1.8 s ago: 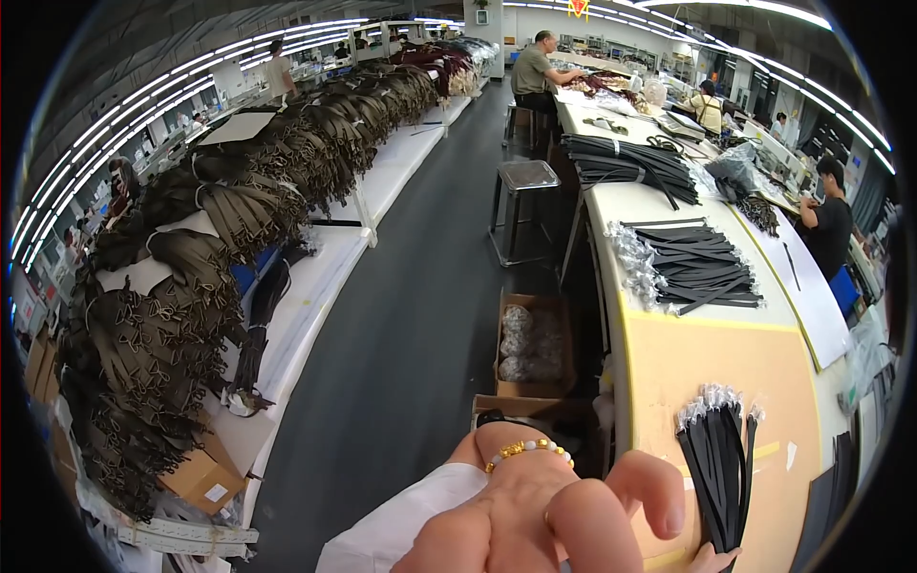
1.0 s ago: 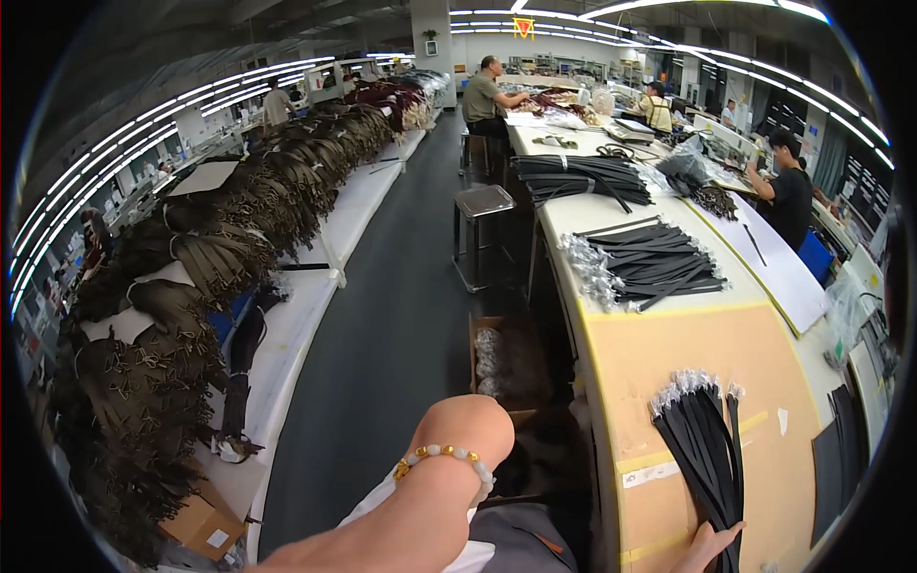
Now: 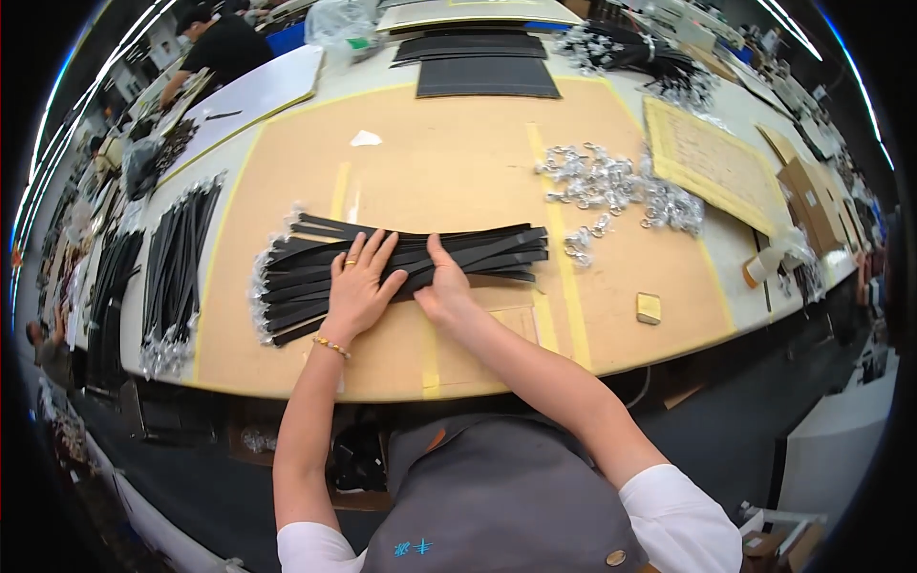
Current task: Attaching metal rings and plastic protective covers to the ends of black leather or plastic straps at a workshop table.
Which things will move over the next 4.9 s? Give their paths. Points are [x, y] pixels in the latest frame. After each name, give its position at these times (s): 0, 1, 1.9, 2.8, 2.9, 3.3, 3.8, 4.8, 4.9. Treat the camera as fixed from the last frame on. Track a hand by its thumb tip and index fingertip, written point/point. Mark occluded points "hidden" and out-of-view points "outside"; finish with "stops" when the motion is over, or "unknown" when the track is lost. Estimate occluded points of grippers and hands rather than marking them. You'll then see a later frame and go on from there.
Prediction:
bundle of black straps: [401, 269] [410, 267] [412, 265] [377, 249] stops
pile of wrapped metal clasps: [616, 189] [603, 188] [608, 196] [624, 201] stops
wrapped metal clasp: hidden hidden hidden hidden hidden [590, 258] [546, 226] [521, 238] [522, 241]
left hand: [404, 273]/[393, 235] [402, 299]/[406, 265] [396, 297]/[406, 264] [395, 298]/[407, 264] [401, 299]/[411, 262] [507, 280]/[503, 272] [505, 285]/[499, 277] [490, 255]/[488, 240] [489, 259]/[488, 245]
right hand: [434, 232]/[418, 232] [650, 193]/[675, 177] [619, 193]/[621, 182] [581, 216]/[579, 202] [583, 228]/[582, 212] [587, 266]/[584, 255] [554, 206]/[551, 205] [529, 225]/[521, 224] [530, 227]/[520, 227]

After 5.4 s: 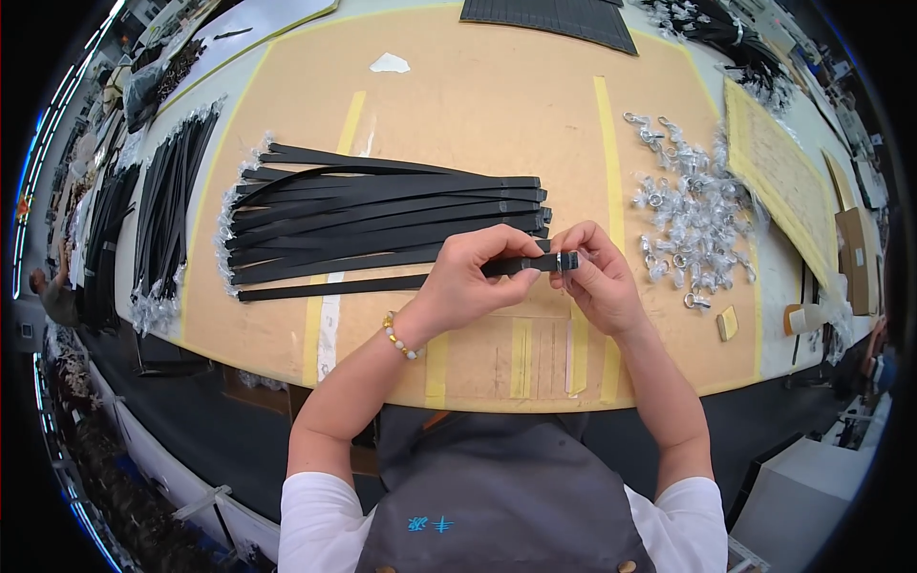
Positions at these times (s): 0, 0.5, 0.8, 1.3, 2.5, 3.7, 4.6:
black strap: [405, 282] [410, 285] [415, 284] [414, 295] [410, 296] [409, 303] [395, 315]
wrapped metal clasp: [560, 264] [551, 283] [554, 298] [568, 297] [558, 298] [558, 311] [564, 331]
left hand: [530, 273]/[532, 254] [537, 293]/[536, 273] [538, 304]/[540, 290] [539, 317]/[545, 296] [528, 317]/[532, 298] [535, 322]/[517, 321] [514, 256]/[508, 243]
right hand: [576, 256]/[566, 243] [578, 277]/[565, 270] [570, 293]/[560, 282] [544, 308]/[545, 307] [542, 308]/[544, 309] [545, 323]/[548, 327] [601, 256]/[605, 243]

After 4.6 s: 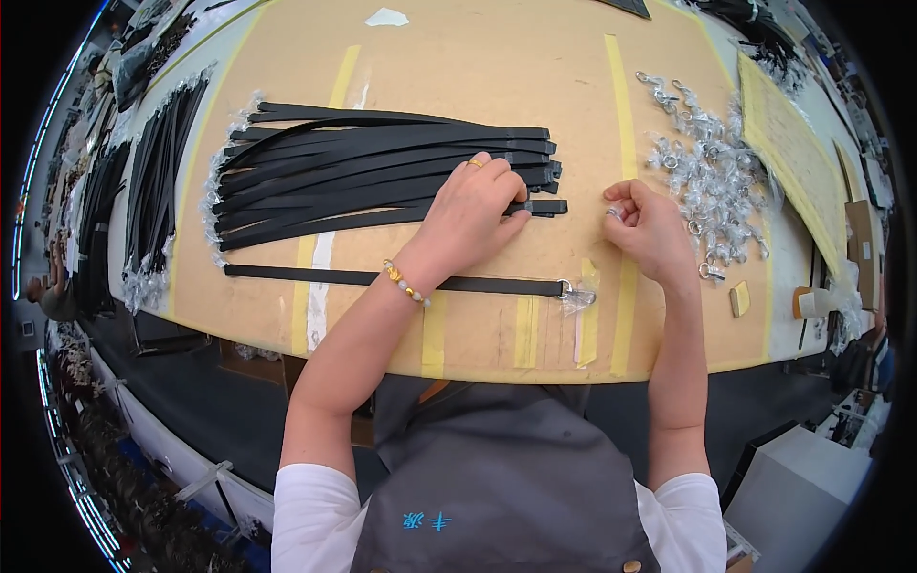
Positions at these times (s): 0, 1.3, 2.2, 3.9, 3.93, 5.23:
black strap: [394, 216] [400, 230] [397, 249] [397, 247] [397, 247] [382, 255]
wrapped metal clasp: [616, 212] [568, 240] [574, 243] [573, 249] [573, 250] [580, 274]
left hand: [518, 212]/[513, 198] [551, 252]/[557, 232] [540, 264]/[538, 243] [521, 263]/[548, 233] [521, 261]/[546, 232] [518, 222]/[514, 209]
right hand: [612, 216]/[616, 203] [592, 237]/[580, 226] [555, 253]/[557, 262] [558, 265]/[560, 268] [559, 265]/[561, 268] [632, 232]/[644, 228]

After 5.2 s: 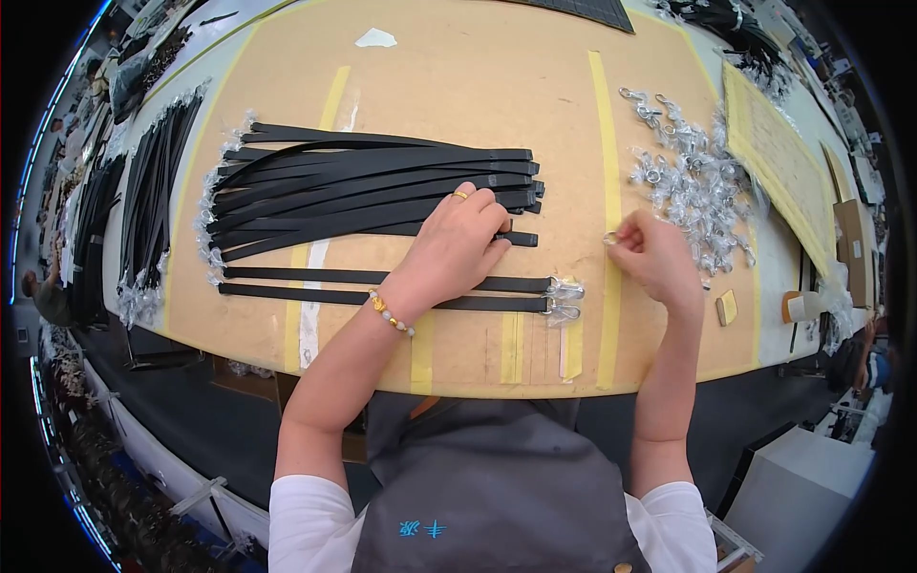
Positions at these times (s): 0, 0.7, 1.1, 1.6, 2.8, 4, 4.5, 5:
black strap: [390, 229] [374, 248] [373, 258] [387, 263] [389, 264] [386, 267] [382, 263] [382, 272]
wrapped metal clasp: [612, 238] [562, 247] [562, 254] [544, 272] [557, 270] [557, 276] [555, 276] [549, 274]
left hand: [501, 241]/[497, 229] [512, 238]/[517, 228] [516, 259]/[522, 241] [527, 283]/[531, 262] [528, 289]/[532, 266] [522, 290]/[535, 266] [512, 285]/[527, 259] [528, 287]/[512, 287]
right hand: [615, 247]/[626, 243] [570, 253]/[582, 236] [570, 257]/[581, 238] [561, 269]/[561, 249] [537, 276]/[541, 279] [530, 277]/[545, 284] [545, 282]/[546, 283] [535, 284]/[539, 286]

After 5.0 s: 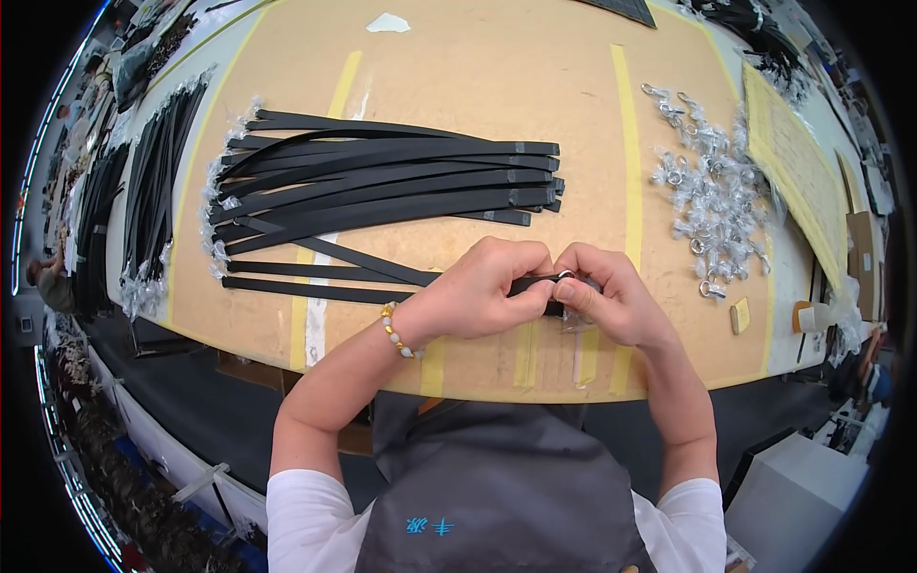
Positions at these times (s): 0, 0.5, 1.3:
black strap: hidden [383, 223] [386, 247]
wrapped metal clasp: [569, 278] [583, 293] [583, 293]
wrapped metal clasp: hidden [683, 179] [588, 224]
left hand: [547, 291]/[529, 290] [521, 223]/[519, 203] [522, 221]/[528, 209]
right hand: [554, 289]/[558, 290] [682, 189]/[686, 189] [595, 245]/[605, 233]

